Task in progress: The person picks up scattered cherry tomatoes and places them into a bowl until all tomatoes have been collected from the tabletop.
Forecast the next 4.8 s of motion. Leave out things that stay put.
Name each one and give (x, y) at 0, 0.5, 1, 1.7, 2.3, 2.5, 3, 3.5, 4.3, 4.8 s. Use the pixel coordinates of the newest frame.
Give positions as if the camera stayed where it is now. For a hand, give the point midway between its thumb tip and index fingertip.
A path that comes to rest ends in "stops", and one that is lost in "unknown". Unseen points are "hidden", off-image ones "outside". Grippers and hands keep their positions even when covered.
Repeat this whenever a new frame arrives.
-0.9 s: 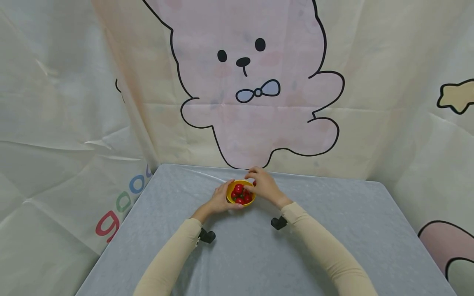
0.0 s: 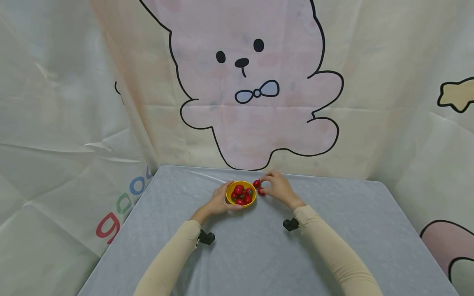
red cherry tomato: (261, 192) (262, 191) (261, 190) (253, 184) (242, 188) (241, 189) (239, 194) (240, 191) hidden hidden
right hand: (264, 187) (264, 192) (264, 192) (255, 187) (243, 191) (240, 194) (235, 196) (239, 192) (256, 177) (258, 183)

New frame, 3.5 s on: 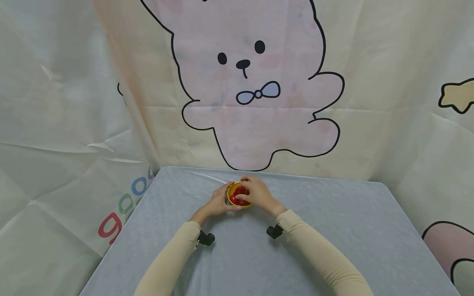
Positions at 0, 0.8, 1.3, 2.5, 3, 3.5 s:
red cherry tomato: (258, 184) (258, 184) (258, 183) (257, 178) (247, 187) (244, 195)
right hand: (240, 192) (257, 178) (260, 184) (258, 181) (248, 190) (245, 198)

